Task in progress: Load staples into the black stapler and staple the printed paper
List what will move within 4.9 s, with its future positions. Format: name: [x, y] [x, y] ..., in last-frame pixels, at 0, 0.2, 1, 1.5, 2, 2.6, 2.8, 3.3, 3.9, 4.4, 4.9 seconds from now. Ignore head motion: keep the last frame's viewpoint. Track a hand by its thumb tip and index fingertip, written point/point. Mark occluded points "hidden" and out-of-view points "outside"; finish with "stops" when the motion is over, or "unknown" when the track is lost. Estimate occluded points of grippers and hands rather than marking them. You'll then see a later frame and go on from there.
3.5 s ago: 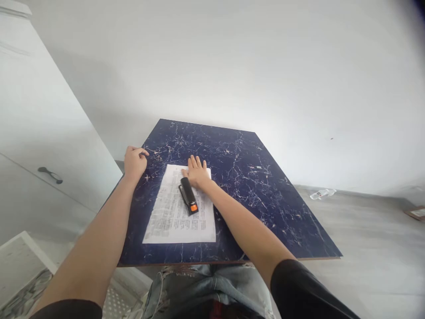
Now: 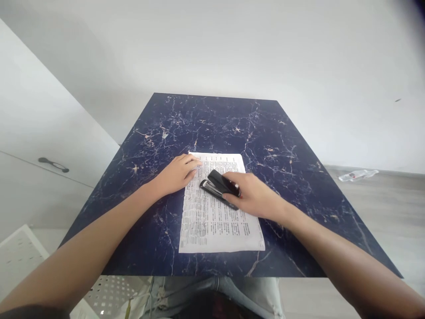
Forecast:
black stapler with orange button: [220, 189] [224, 172] [221, 174] [220, 167] [222, 176] stops
small strip of staples: [165, 135] [165, 135] [165, 135] [165, 135] [165, 135] [165, 135] [166, 138] [168, 147] [197, 163] [204, 171] hidden
small strip of staples: hidden hidden hidden hidden hidden [254, 145] [265, 148] stops
left hand: [194, 170]/[204, 167] [195, 170]/[203, 167] [187, 155]/[199, 160] [198, 163]/[200, 159] [199, 163]/[192, 157] [167, 140]/[170, 138] [168, 147]/[168, 137] [172, 148]/[173, 147] [196, 164]/[198, 161] [203, 172]/[207, 169] [198, 174]/[206, 173]
right hand: [223, 196]/[223, 192] [229, 176]/[220, 169] [223, 182]/[218, 170] [232, 170]/[213, 164] [210, 190]/[216, 165] [257, 148]/[256, 149] [268, 146]/[269, 149] [282, 142]/[274, 144] [225, 179]/[220, 171] [225, 177]/[221, 172] [222, 182]/[220, 172]

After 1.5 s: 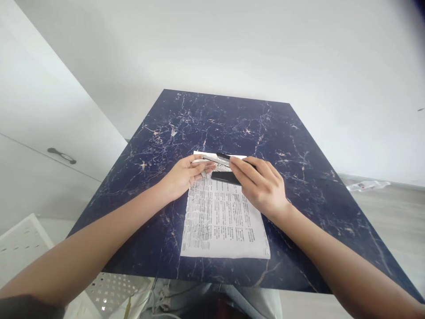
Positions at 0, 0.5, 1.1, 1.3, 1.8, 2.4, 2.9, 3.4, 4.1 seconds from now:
black stapler with orange button: [230, 169] [232, 178] [232, 179] [232, 179] [232, 179] [231, 179] [229, 180] [230, 181] [231, 197]
small strip of staples: [174, 132] [174, 132] [174, 132] [175, 136] [177, 146] [207, 164] [213, 172] hidden hidden
small strip of staples: hidden hidden [266, 149] [275, 152] stops
left hand: [208, 164]/[210, 159] [213, 165]/[205, 157] [178, 138]/[180, 136] [176, 146]/[176, 135] [181, 147]/[182, 146] [207, 165]/[209, 162] [213, 173]/[217, 171] [207, 175]/[216, 174] [221, 199]/[226, 181]
right hand: [244, 174]/[226, 167] [222, 194]/[230, 168] [270, 151]/[269, 153] [280, 151]/[280, 153] [296, 147]/[286, 149] [236, 182]/[230, 174] [236, 180]/[231, 175] [232, 186]/[230, 174] [235, 204]/[229, 193]

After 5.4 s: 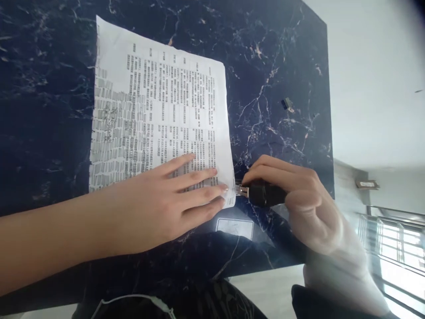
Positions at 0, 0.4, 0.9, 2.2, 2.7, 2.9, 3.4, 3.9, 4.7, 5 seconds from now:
black stapler with orange button: [264, 192] [258, 199] [252, 196] [252, 199] [241, 197] [237, 194] [264, 165] [240, 136] [202, 130] [237, 154]
printed paper: [163, 126] [163, 126] [163, 126] [163, 126] [163, 126] [163, 126] [163, 126] [163, 126] [203, 157] [235, 175]
left hand: [195, 212]/[230, 215] [187, 210]/[228, 217] [200, 221]/[235, 217] [195, 214]/[227, 216] [195, 212]/[232, 217] [188, 208]/[227, 213] [183, 200]/[221, 211] outside/[68, 0] [147, 78]/[157, 72] [148, 83]/[158, 81]
right hand: [285, 195]/[244, 191] [259, 181]/[245, 197] [252, 181]/[246, 200] [252, 181]/[245, 199] [240, 180]/[243, 196] [245, 180]/[249, 201] [266, 176]/[268, 163] [241, 148]/[246, 145] [200, 140]/[197, 125] [237, 165]/[242, 158]

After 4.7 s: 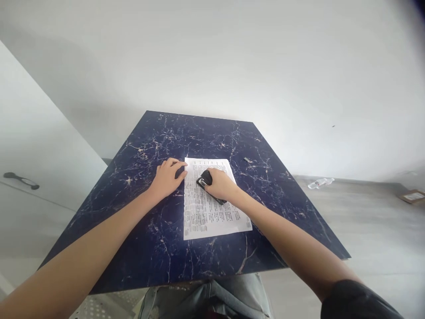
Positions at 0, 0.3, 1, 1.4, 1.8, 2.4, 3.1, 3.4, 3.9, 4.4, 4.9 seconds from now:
black stapler with orange button: [209, 184] [233, 192] [243, 199] [163, 193] [154, 193] [218, 192] [219, 185] [218, 185] [220, 186] [216, 185] [238, 170]
printed paper: [213, 198] [236, 205] [245, 209] [161, 208] [154, 207] [217, 204] stops
left hand: [185, 171]/[187, 167] [185, 172]/[187, 170] [158, 158]/[162, 156] [109, 151]/[109, 146] [114, 152]/[116, 147] [206, 199]/[206, 174] [205, 204]/[207, 177] [201, 192]/[203, 169] [185, 167]/[193, 161] [198, 173]/[205, 171] [190, 167]/[187, 164]
right hand: [209, 187]/[206, 182] [229, 195]/[230, 190] [222, 169]/[230, 156] [152, 164]/[167, 150] [156, 185]/[149, 174] [220, 181]/[210, 173] [228, 185]/[219, 177] [233, 180]/[221, 175] [230, 183]/[221, 173] [228, 194]/[217, 186] [236, 175]/[239, 165]

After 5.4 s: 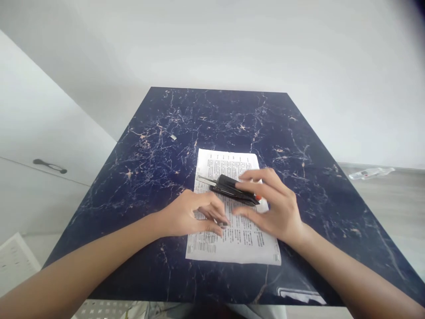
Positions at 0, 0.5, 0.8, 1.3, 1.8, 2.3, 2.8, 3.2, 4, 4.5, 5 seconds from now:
black stapler with orange button: [235, 191] [236, 190] [236, 190] [236, 190] [236, 190] [236, 190] [236, 190] [236, 190] [243, 189] [278, 182] [270, 196]
printed paper: [231, 206] [231, 206] [231, 206] [231, 206] [231, 206] [231, 206] [231, 206] [231, 206] [231, 206] [231, 206] [199, 174]
small strip of staples: [223, 225] [218, 218] [279, 154] [278, 152] [273, 153] [265, 158] [262, 159] [259, 158] [287, 153] stops
small strip of staples: [173, 137] [173, 137] [173, 137] [174, 143] [180, 153] [208, 180] hidden hidden hidden hidden hidden
left hand: [223, 239]/[224, 219] [219, 221]/[215, 206] [171, 147]/[170, 139] [174, 152]/[175, 139] [178, 154]/[180, 153] [207, 182]/[209, 179] [208, 183]/[210, 181] [202, 184]/[210, 179] [220, 202]/[226, 179] [201, 186]/[212, 173] [206, 214]/[239, 211]
right hand: [229, 213]/[233, 192] [229, 228]/[221, 223] [292, 154]/[283, 153] [292, 153]/[284, 152] [285, 155]/[277, 154] [278, 159]/[270, 159] [273, 161]/[267, 161] [267, 164]/[261, 161] [247, 193]/[245, 187] [280, 187]/[276, 184] [255, 202]/[254, 198]

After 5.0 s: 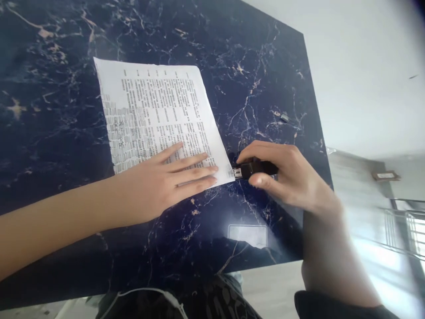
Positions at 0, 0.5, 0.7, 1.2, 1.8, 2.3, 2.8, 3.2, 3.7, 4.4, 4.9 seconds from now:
black stapler with orange button: [256, 169] [245, 172] [244, 175] [242, 174] [234, 175] [258, 148] [182, 135] [270, 183] [262, 190] [101, 162] [169, 182]
printed paper: [161, 129] [161, 131] [161, 131] [161, 131] [161, 131] [161, 131] [178, 152] [259, 187] [249, 186] [83, 169] [153, 179]
left hand: [171, 186]/[216, 185] [177, 194]/[214, 195] [173, 189]/[213, 203] [177, 200]/[211, 194] [172, 194]/[211, 201] [165, 184]/[208, 200] [86, 89]/[120, 103] [116, 103]/[144, 114] [8, 47]/[24, 31] outside outside
right hand: [240, 177]/[238, 170] [243, 153]/[237, 173] [239, 156]/[234, 175] [235, 158]/[233, 176] [233, 162]/[235, 175] [255, 155]/[264, 152] [183, 150]/[184, 147] [275, 196]/[276, 171] [237, 131]/[254, 106] [23, 74]/[44, 28] [126, 149]/[108, 126]

